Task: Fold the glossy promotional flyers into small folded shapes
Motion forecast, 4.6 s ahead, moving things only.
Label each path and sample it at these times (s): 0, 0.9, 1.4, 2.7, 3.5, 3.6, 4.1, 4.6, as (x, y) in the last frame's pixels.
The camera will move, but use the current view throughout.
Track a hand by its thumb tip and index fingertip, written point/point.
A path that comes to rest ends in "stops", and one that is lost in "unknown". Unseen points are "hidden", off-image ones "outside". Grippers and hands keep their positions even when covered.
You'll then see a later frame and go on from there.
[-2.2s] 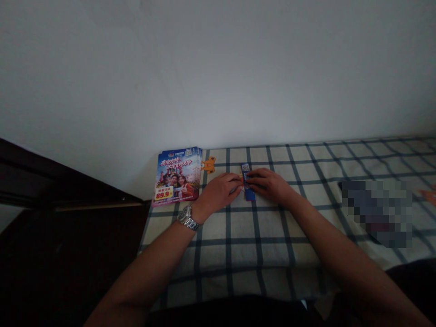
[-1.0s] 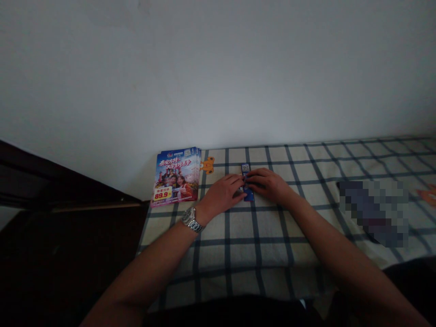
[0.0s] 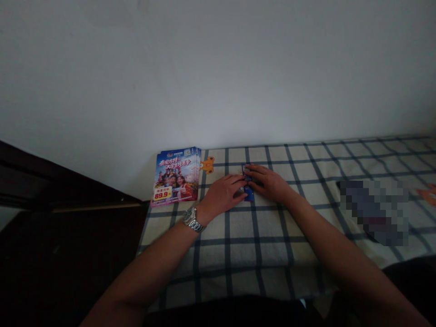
right hand: (250, 183)/(243, 173) (248, 191)/(243, 174) (248, 191)/(243, 174) (252, 181)/(249, 181) (252, 179)/(249, 179) stops

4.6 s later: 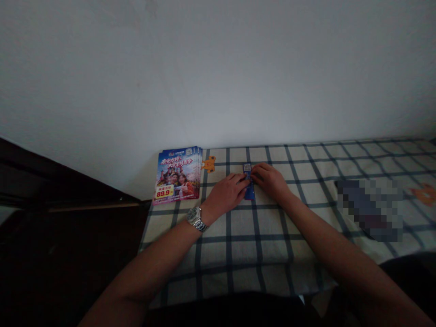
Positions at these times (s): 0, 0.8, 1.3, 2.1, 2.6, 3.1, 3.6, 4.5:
right hand: (252, 176)/(250, 176) (252, 164)/(251, 166) (251, 162)/(250, 164) (253, 177)/(253, 177) (254, 180)/(252, 179) (254, 182)/(252, 179) (255, 194)/(249, 180) (254, 189)/(248, 182)

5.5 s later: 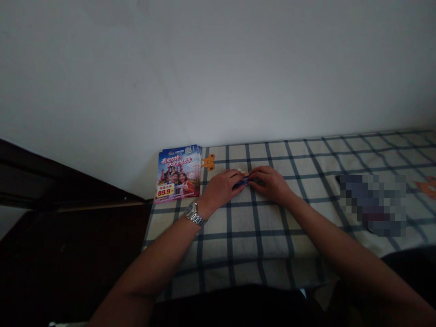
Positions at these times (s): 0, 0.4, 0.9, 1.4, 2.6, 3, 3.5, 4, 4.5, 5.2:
left hand: (244, 186)/(245, 180) (242, 182)/(243, 181) (240, 177)/(242, 176) (244, 184)/(247, 176) (240, 180)/(238, 177) (235, 178)/(236, 177) (234, 178)/(236, 178) (242, 179)/(240, 178) (243, 178)/(243, 172) (239, 180)/(247, 172)
right hand: (250, 182)/(249, 180) (251, 182)/(249, 178) (251, 184)/(244, 178) (251, 184)/(244, 181) (251, 186)/(244, 183) (252, 186)/(244, 183) (249, 185)/(245, 183) (255, 180)/(256, 174) (254, 181)/(250, 171) (259, 177)/(250, 172)

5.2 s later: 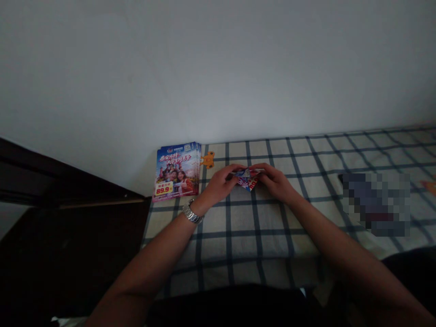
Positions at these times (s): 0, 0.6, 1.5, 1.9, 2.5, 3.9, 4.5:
left hand: (239, 178)/(247, 170) (238, 169)/(239, 166) (244, 176)/(242, 179) (248, 180)/(249, 175) (241, 179)/(242, 168) (242, 179)/(243, 173) (242, 179)/(243, 173)

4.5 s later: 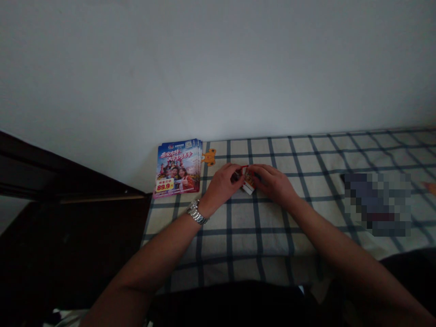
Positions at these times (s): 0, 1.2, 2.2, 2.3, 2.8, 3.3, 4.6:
left hand: (243, 177)/(244, 171) (245, 178)/(246, 172) (249, 191)/(251, 174) (247, 187)/(251, 173) (245, 175)/(248, 172) (247, 177)/(252, 167) (244, 181)/(244, 175)
right hand: (254, 178)/(246, 171) (253, 180)/(246, 176) (254, 182)/(248, 175) (254, 182)/(249, 174) (258, 177)/(256, 167) (258, 175)/(256, 174) (249, 181)/(247, 174)

